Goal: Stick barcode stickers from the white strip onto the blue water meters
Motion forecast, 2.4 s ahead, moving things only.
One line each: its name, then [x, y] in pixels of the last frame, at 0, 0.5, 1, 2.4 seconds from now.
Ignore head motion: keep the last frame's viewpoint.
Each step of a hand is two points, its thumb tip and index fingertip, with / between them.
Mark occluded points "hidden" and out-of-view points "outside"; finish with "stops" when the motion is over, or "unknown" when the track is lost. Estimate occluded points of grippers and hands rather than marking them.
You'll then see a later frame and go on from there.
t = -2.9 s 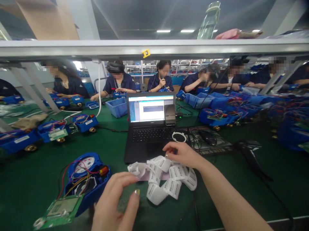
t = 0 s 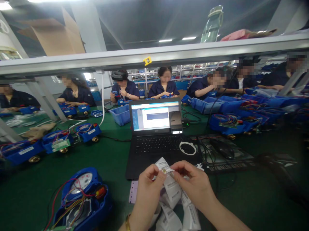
white strip of barcode stickers: [171, 196] [168, 204] [162, 227] [162, 227]
single barcode sticker: hidden hidden outside [85, 230]
left hand: [168, 170]/[164, 178] [162, 165]/[164, 178] outside/[131, 221] [83, 228]/[74, 211]
right hand: [173, 171]/[171, 171] [173, 182]/[172, 179] outside [98, 222]/[96, 226]

